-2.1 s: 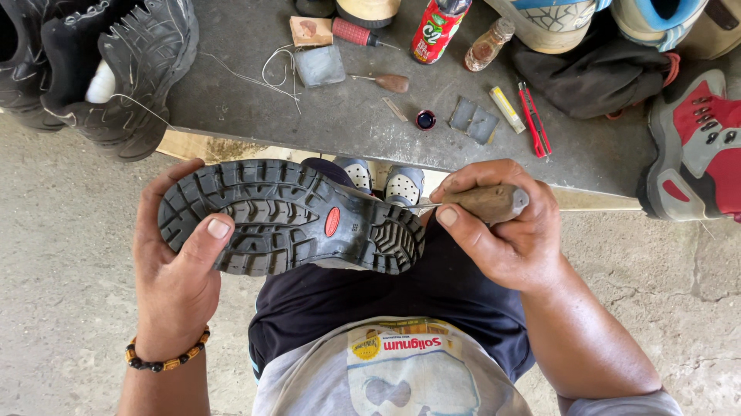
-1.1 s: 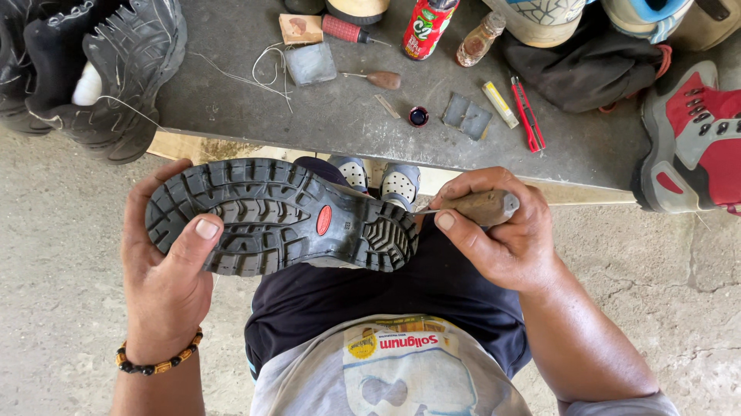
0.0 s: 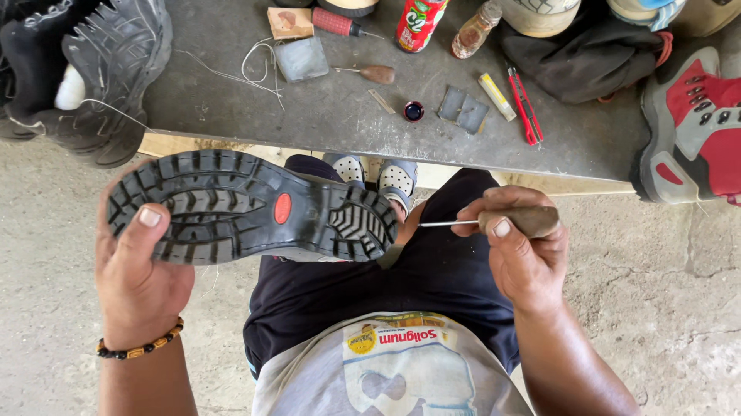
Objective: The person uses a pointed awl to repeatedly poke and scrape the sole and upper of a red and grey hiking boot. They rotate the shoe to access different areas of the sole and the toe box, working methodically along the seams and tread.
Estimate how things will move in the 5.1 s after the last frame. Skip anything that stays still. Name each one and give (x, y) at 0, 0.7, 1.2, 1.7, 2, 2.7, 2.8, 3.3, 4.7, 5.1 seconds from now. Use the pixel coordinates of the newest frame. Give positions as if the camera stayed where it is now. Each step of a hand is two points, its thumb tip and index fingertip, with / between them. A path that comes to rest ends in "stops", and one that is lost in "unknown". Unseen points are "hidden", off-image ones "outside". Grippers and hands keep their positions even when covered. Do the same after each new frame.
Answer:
large awl with brown wooden handle: (504, 222) (470, 221) (488, 128) (472, 114) (490, 172) (482, 179) (482, 182) (469, 192) (476, 212) (459, 236)
left hand: (156, 212)/(146, 170) (158, 208)/(145, 170) (153, 203)/(148, 166) (159, 204)/(157, 182) (157, 198)/(148, 158) (155, 202)/(152, 178) (155, 202)/(146, 173) (154, 200)/(145, 169) (164, 203)/(151, 173) (158, 200)/(146, 169)
right hand: (497, 222)/(488, 213) (444, 223)/(451, 204) (464, 126)/(475, 113) (451, 111)/(463, 99) (463, 173)/(474, 160) (453, 185)/(465, 169) (455, 187)/(467, 171) (439, 197)/(448, 180) (449, 219)/(455, 200) (422, 241)/(435, 221)

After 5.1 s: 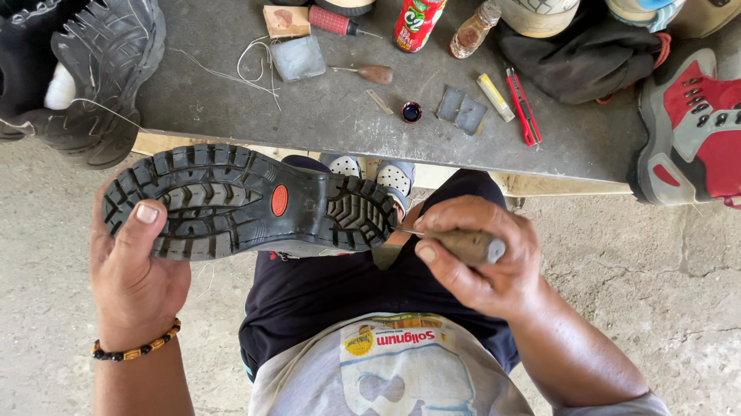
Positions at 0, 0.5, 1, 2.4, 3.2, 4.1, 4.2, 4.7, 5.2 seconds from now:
red and grey hiking boot with black sole: (250, 202) (253, 202) (256, 200) (254, 208) (282, 211) (434, 309) (436, 313) (418, 314) (421, 316)
large awl with brown wooden handle: (459, 244) (488, 249) (450, 268) (447, 76) (445, 91) stops
left hand: (151, 205)/(139, 173) (165, 228)/(158, 202) (158, 205)/(140, 175) (169, 228)/(160, 207) (183, 222)/(162, 192) (242, 351)/(320, 283) (257, 350)/(328, 283) (253, 344)/(310, 270) (277, 337)/(313, 268)
right hand: (421, 247)/(434, 228) (455, 252)/(474, 229) (412, 259)/(430, 245) (430, 105)/(435, 81) (441, 195)/(424, 193) (554, 292)/(496, 292) (560, 295)/(500, 292) (550, 298)/(511, 264) (548, 303)/(508, 266)

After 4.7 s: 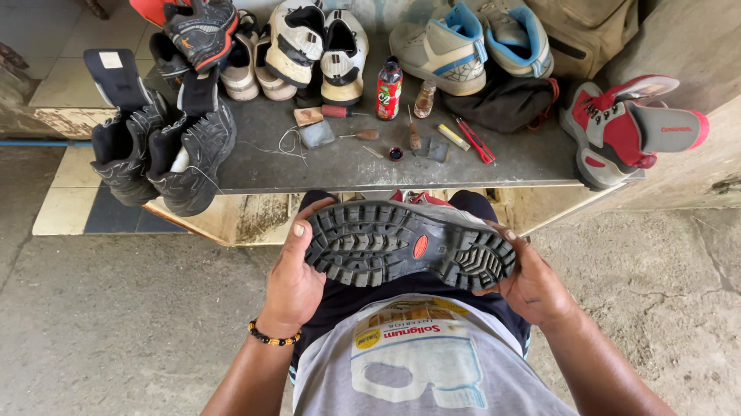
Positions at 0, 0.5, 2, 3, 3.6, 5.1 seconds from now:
red and grey hiking boot with black sole: (408, 243) (410, 244) (398, 213) (392, 207) (392, 209) (401, 201)
large awl with brown wooden handle: (413, 133) (413, 133) (432, 122) (412, 145) (402, 144) (455, 109)
left hand: (300, 220)/(329, 194) (312, 220)/(331, 195) (343, 199)/(342, 188) (342, 195)/(340, 185) (341, 196)/(341, 186) (353, 190)/(349, 177)
right hand: (511, 236)/(481, 225) (509, 237)/(479, 227) (423, 120)/(429, 112) (400, 148)/(406, 138) (390, 148)/(395, 138) (443, 119)/(446, 105)

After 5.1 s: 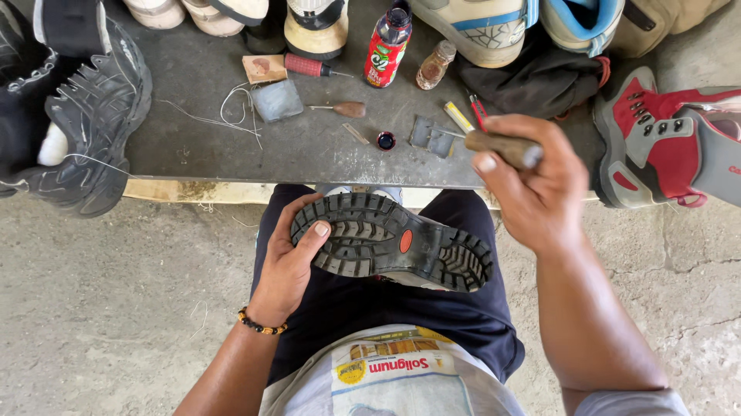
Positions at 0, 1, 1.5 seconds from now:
red and grey hiking boot with black sole: (391, 243) (383, 238) (386, 267)
large awl with brown wooden handle: (496, 146) (406, 116) (406, 116)
left hand: (327, 225)/(321, 196) (313, 220)/(310, 195) (275, 245)/(302, 208)
right hand: (474, 157)/(481, 132) (454, 189)/(452, 187) (476, 259)/(466, 231)

